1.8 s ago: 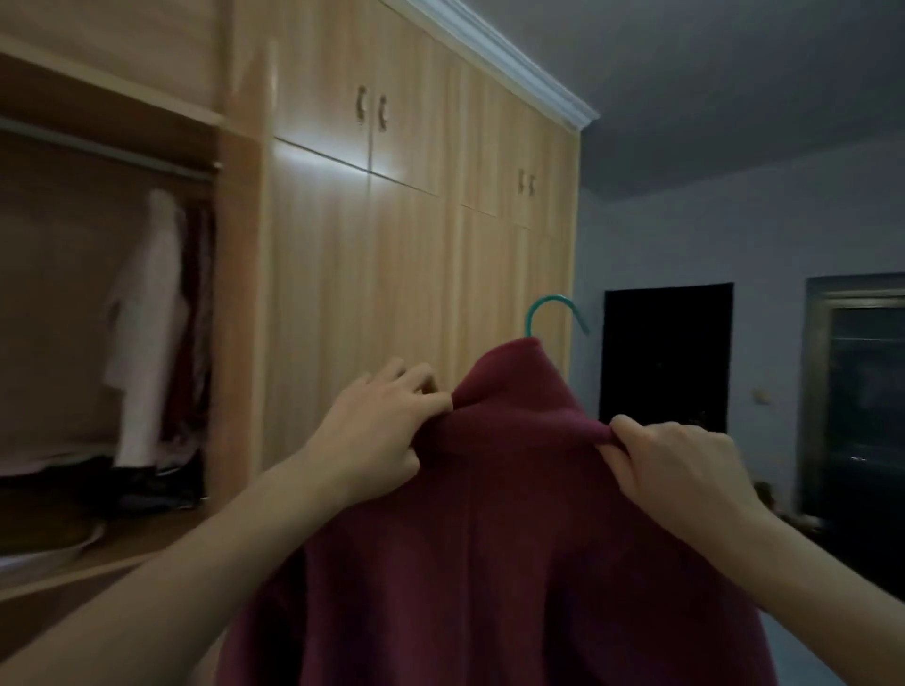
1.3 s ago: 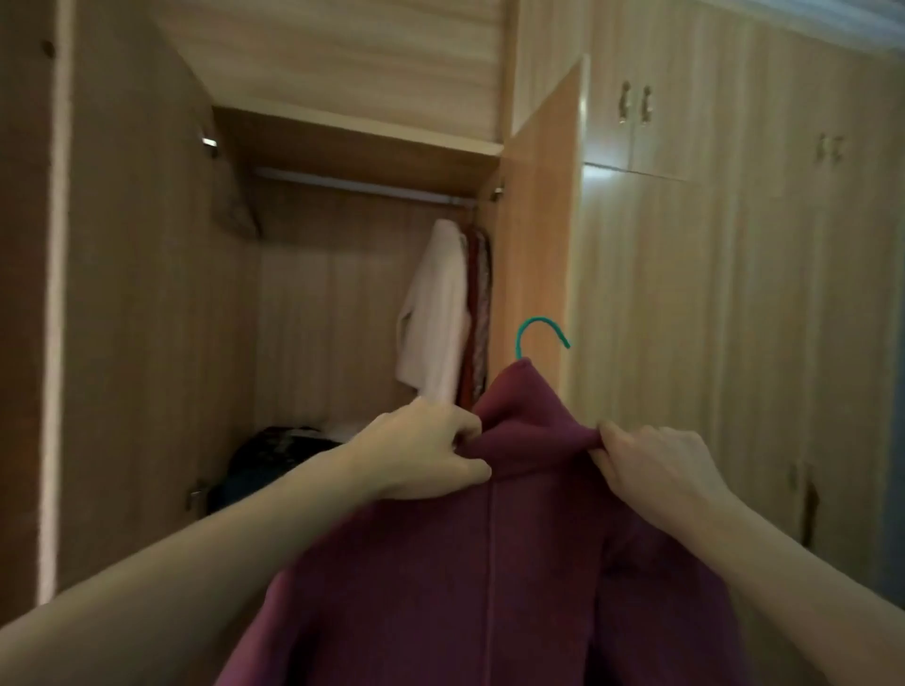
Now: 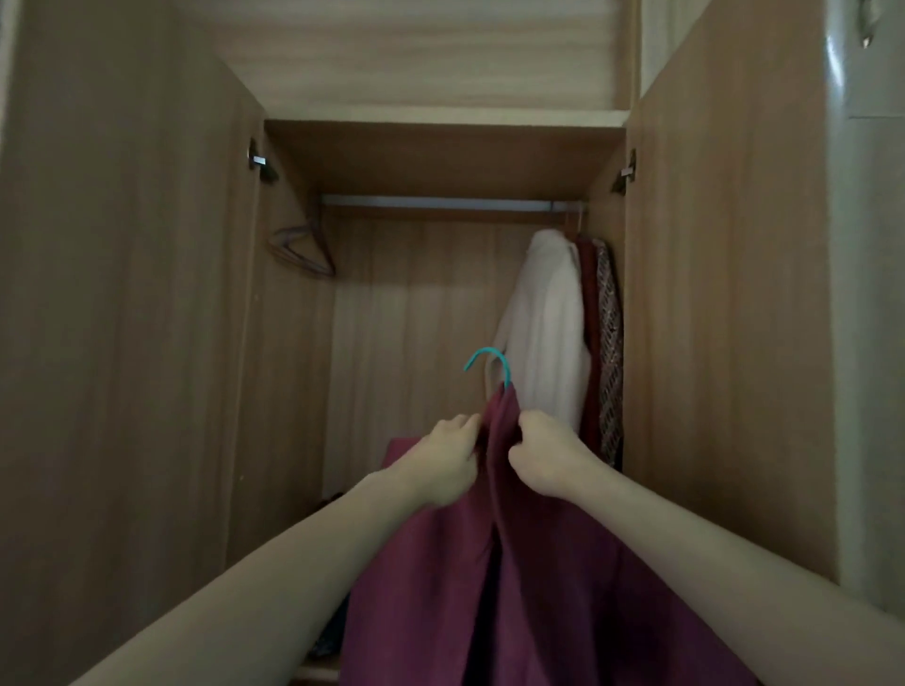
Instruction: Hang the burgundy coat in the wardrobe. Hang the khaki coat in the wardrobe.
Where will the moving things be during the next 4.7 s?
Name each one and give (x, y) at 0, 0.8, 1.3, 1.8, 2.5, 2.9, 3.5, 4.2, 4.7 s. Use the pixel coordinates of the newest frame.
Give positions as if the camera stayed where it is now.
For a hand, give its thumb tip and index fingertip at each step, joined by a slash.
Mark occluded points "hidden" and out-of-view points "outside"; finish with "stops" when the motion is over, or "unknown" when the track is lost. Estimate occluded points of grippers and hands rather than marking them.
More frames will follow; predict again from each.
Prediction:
burgundy coat on a teal hanger: (509, 594) (484, 473) (472, 404) (512, 356) (547, 334) (543, 359) (529, 376) stops
left hand: (469, 455)/(474, 436) (472, 359)/(488, 332) (459, 301)/(465, 285) (479, 257)/(476, 254) (520, 295)/(523, 284) (540, 351)/(525, 322) (498, 430)/(501, 415) (502, 514)/(509, 480) outside
right hand: (518, 444)/(509, 444) (537, 402)/(536, 372) (514, 301)/(521, 291) (517, 249)/(525, 252) (547, 232)/(557, 233) (542, 257)/(552, 241) (506, 435)/(522, 409) (512, 531)/(533, 496) outside

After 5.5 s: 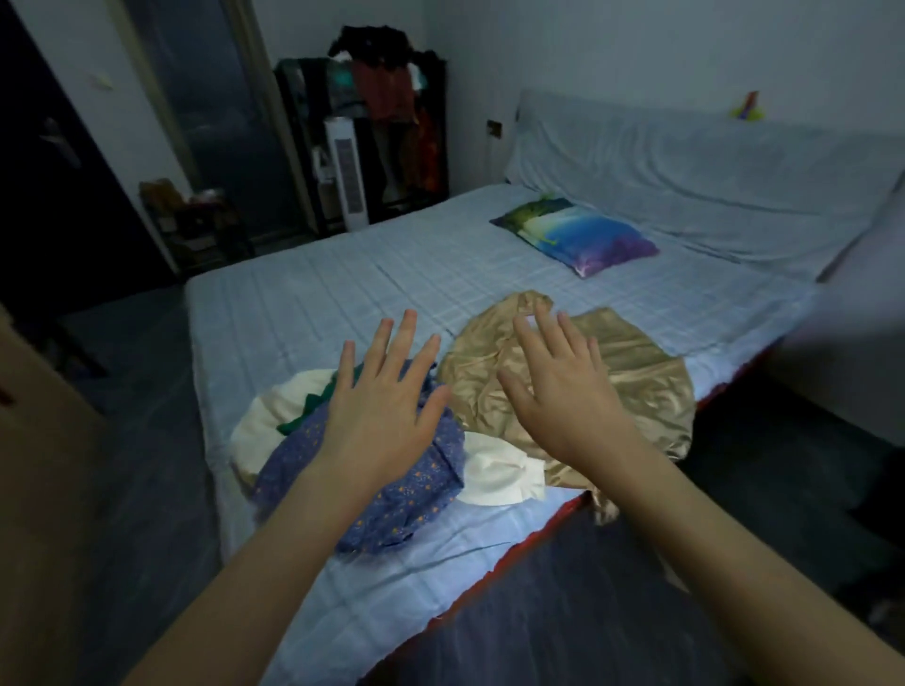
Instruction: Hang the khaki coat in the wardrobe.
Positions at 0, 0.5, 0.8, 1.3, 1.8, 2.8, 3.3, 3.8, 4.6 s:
khaki coat on a pink hanger: (580, 389) (580, 389) (580, 389) (580, 389) (580, 389) (526, 393) (555, 389) (549, 362) (528, 349)
left hand: (444, 386)/(433, 336) (485, 334)/(475, 304) (459, 312)/(446, 289) (452, 321)/(434, 317) (473, 372)/(458, 384) (474, 427)/(455, 430) (510, 420)/(498, 414) (508, 362)/(501, 365) (526, 312)/(524, 310)
right hand: (503, 371)/(521, 320) (519, 316)/(528, 277) (493, 290)/(494, 259) (488, 307)/(480, 283) (485, 342)/(467, 342) (474, 401)/(457, 400) (508, 395)/(495, 391) (508, 352)/(498, 353) (510, 259)/(511, 263)

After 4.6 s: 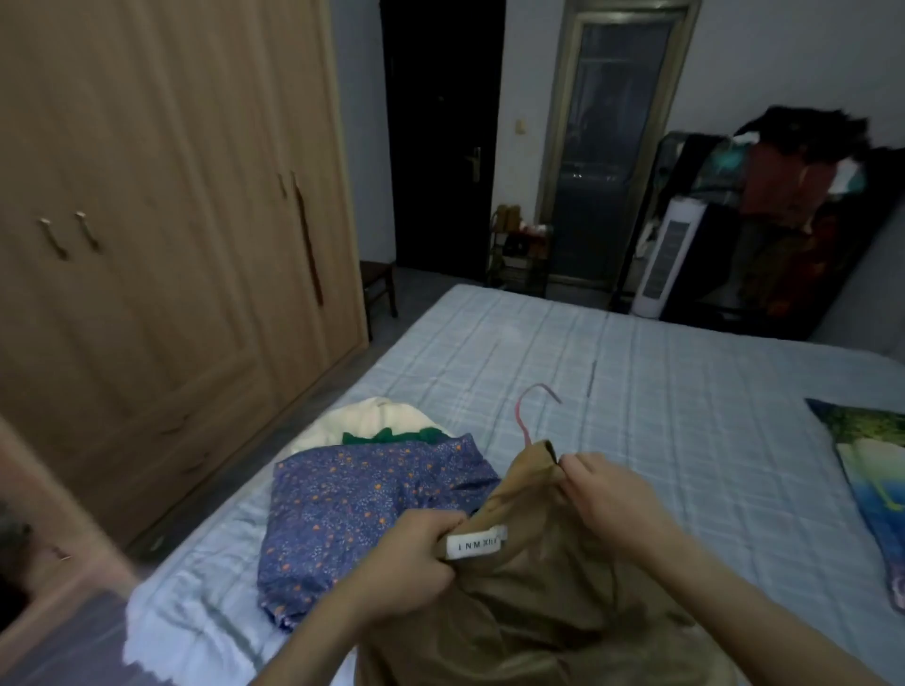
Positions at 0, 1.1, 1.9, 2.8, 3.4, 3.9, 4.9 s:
khaki coat on a pink hanger: (552, 615) hidden hidden hidden outside outside outside
left hand: (446, 569)/(455, 563) outside outside outside outside outside outside
right hand: (554, 480)/(569, 487) outside outside outside outside outside outside

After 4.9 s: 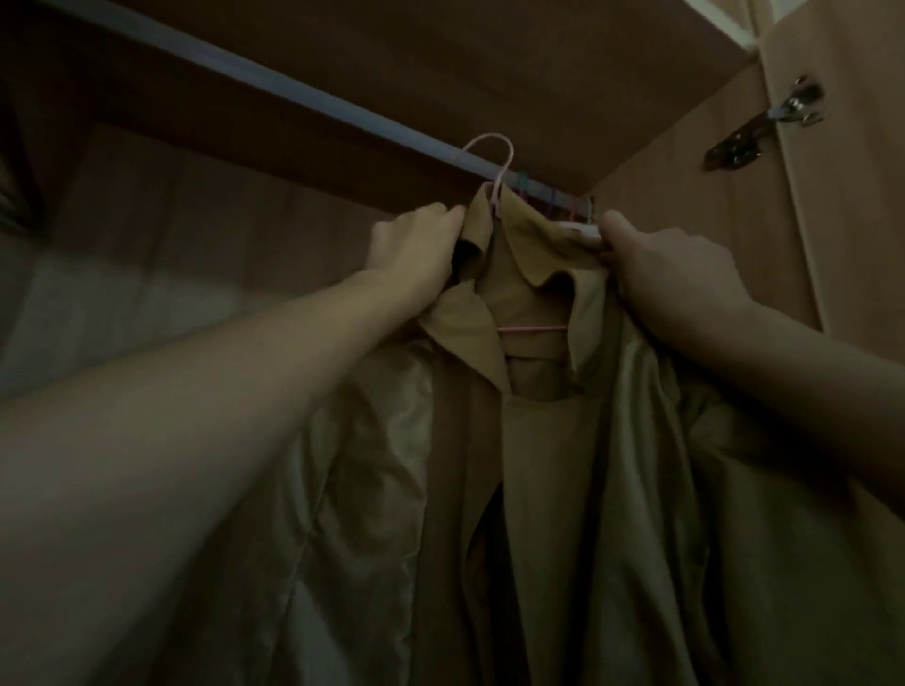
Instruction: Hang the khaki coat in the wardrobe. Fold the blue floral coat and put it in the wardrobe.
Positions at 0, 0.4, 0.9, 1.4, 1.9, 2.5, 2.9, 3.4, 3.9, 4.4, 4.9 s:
khaki coat on a pink hanger: (516, 495) (514, 419) (500, 442) (485, 468) (474, 550) (578, 663) (578, 663) (578, 663) hidden hidden hidden
left hand: (453, 242)/(461, 228) (461, 285)/(462, 266) unknown
right hand: (601, 255)/(600, 246) (588, 195)/(589, 199) unknown

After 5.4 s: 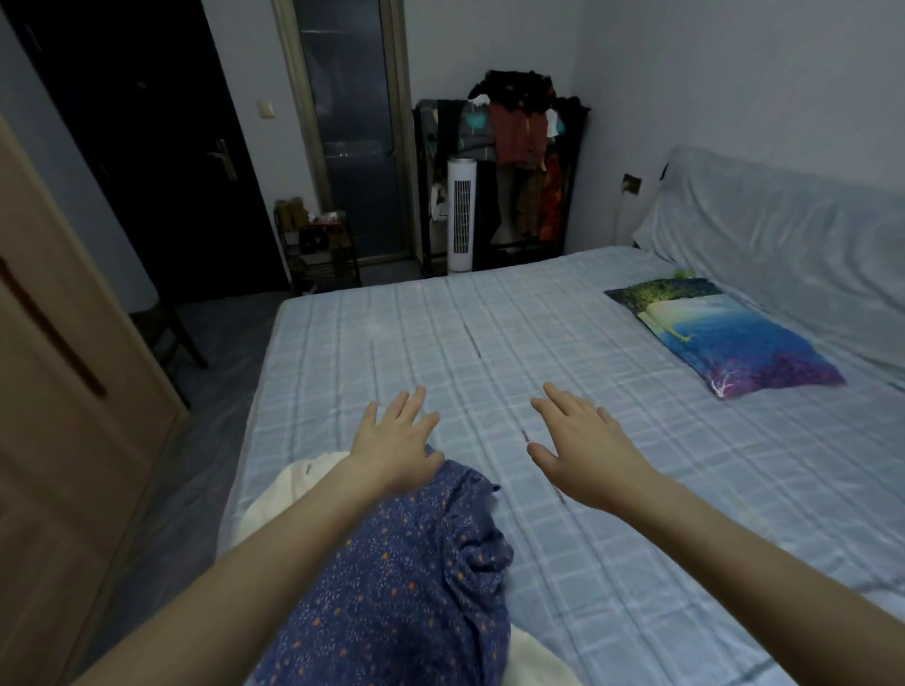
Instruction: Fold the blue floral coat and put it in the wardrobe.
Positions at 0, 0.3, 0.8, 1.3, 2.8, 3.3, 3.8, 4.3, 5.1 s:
blue floral coat with tan lining: (396, 594) (396, 594) (396, 594) (385, 620) (512, 598) (711, 411) (821, 238) (785, 238) (799, 366)
left hand: (443, 448)/(437, 405) (459, 444)/(454, 409) (489, 501)/(467, 478) (511, 582)/(483, 574) (636, 542)/(641, 566) (695, 312)/(706, 321) (751, 133)/(765, 96) (682, 57)/(684, 43) (657, 204)/(650, 198)
right hand: (529, 440)/(534, 395) (524, 420)/(528, 382) (507, 458)/(498, 430) (484, 545)/(464, 518) (598, 512)/(605, 533) (759, 357)/(746, 348) outside outside outside

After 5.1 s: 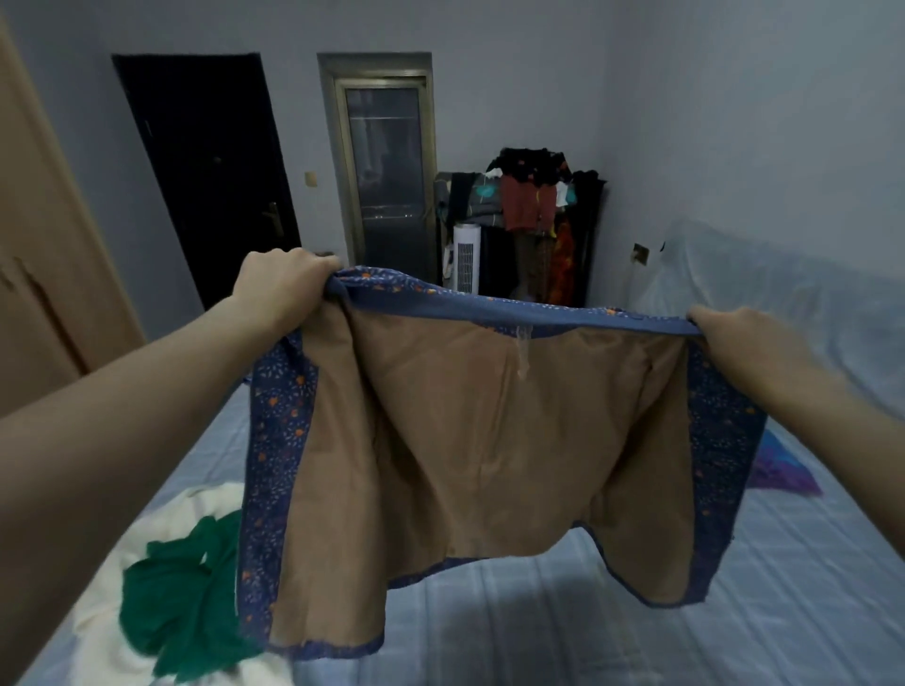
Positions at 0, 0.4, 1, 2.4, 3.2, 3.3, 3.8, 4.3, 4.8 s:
blue floral coat with tan lining: (488, 438) (454, 586) (478, 530) (475, 508) (458, 513) (452, 510) (462, 511) (463, 519) (457, 527)
left hand: (317, 272)/(330, 267) (271, 389)/(287, 378) (364, 453)/(367, 453) (446, 480)/(444, 475) (326, 551)/(337, 544) (303, 504)/(313, 501) (361, 581)/(351, 599) (379, 576)/(382, 607) (360, 636)/(353, 614)
right hand: (705, 335)/(707, 337) (710, 422)/(702, 415) (588, 467)/(595, 465) (479, 500)/(478, 485) (410, 599)/(416, 585) (415, 595)/(413, 587) (417, 607)/(417, 600) (419, 619)/(406, 606) (395, 670)/(390, 653)

